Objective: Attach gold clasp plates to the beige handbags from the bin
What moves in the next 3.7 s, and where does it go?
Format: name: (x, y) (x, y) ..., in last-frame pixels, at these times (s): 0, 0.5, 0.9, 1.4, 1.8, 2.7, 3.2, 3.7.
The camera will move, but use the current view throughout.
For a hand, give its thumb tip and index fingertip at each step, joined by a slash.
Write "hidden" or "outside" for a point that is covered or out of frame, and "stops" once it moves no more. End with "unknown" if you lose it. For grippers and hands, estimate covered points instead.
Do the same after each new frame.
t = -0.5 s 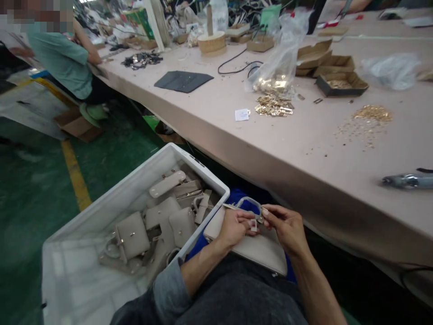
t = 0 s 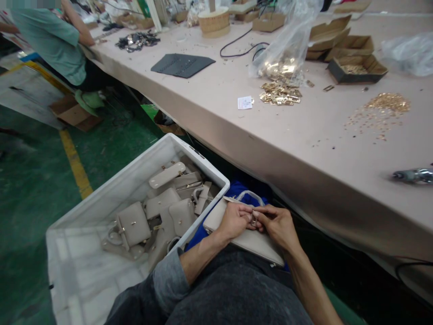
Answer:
gold clasp plate: (253, 218) (253, 219) (255, 221) (256, 218) (251, 211) (254, 207) stops
left hand: (258, 217)/(257, 213) (258, 218)/(253, 212) (260, 221)/(250, 213) (255, 224)/(260, 221) (251, 212)/(258, 214) (251, 206)/(255, 211) (253, 206)/(255, 209) (250, 214)/(254, 206)
right hand: (253, 212)/(252, 211) (251, 212)/(256, 215) (251, 212)/(255, 210) (253, 210)/(255, 211) (256, 215)/(252, 211) (254, 207)/(254, 215) (253, 203)/(254, 211) (257, 203)/(257, 211)

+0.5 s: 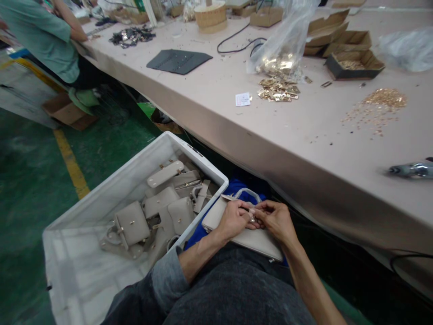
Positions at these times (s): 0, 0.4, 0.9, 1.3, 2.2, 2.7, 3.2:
gold clasp plate: (252, 216) (254, 218) (255, 214) (250, 208) (252, 204) stops
left hand: (257, 214)/(252, 209) (259, 218)/(248, 210) (254, 221)/(259, 218) (250, 209)/(257, 211) (249, 204)/(254, 208) (252, 204)/(254, 206) (249, 212)/(253, 203)
right hand: (250, 209)/(254, 211) (250, 209)/(254, 207) (252, 207)/(254, 208) (254, 212)/(250, 208) (253, 204)/(253, 212) (252, 200)/(253, 208) (256, 200)/(256, 207)

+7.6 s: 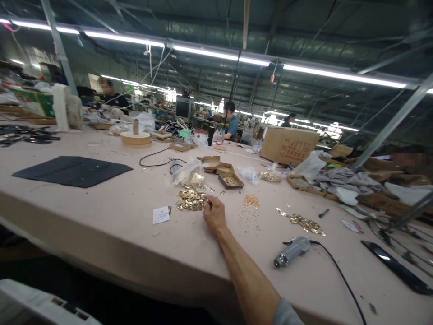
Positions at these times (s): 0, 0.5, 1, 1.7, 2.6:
gold backing plate: (206, 201) (204, 203) (195, 312) outside outside
right hand: (207, 203)/(203, 197) (206, 207)/(202, 202) (190, 318)/(194, 301) outside outside

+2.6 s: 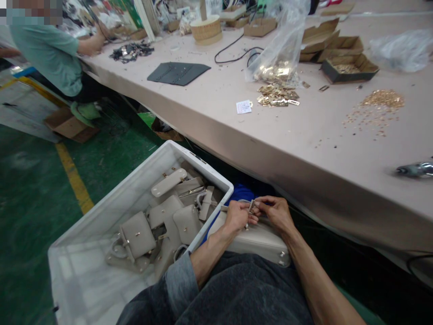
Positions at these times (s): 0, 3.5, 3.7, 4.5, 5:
gold backing plate: (256, 206) (278, 187) (268, 197) (255, 206) (254, 207)
right hand: (254, 202)/(254, 202) (274, 186)/(271, 184) (267, 193)/(265, 193) (256, 201)/(256, 202) (255, 202)/(255, 204)

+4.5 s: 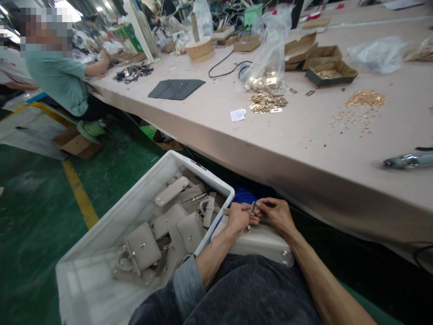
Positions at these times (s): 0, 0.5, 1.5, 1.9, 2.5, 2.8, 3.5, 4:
gold clasp plate: (252, 209) (253, 210) (252, 212) (253, 213) (256, 213) (258, 214) stops
right hand: (256, 202)/(256, 204) (255, 203)/(256, 205) (257, 206)/(253, 206) (255, 206)/(252, 206) (257, 207)/(253, 206) (261, 212)/(254, 208) stops

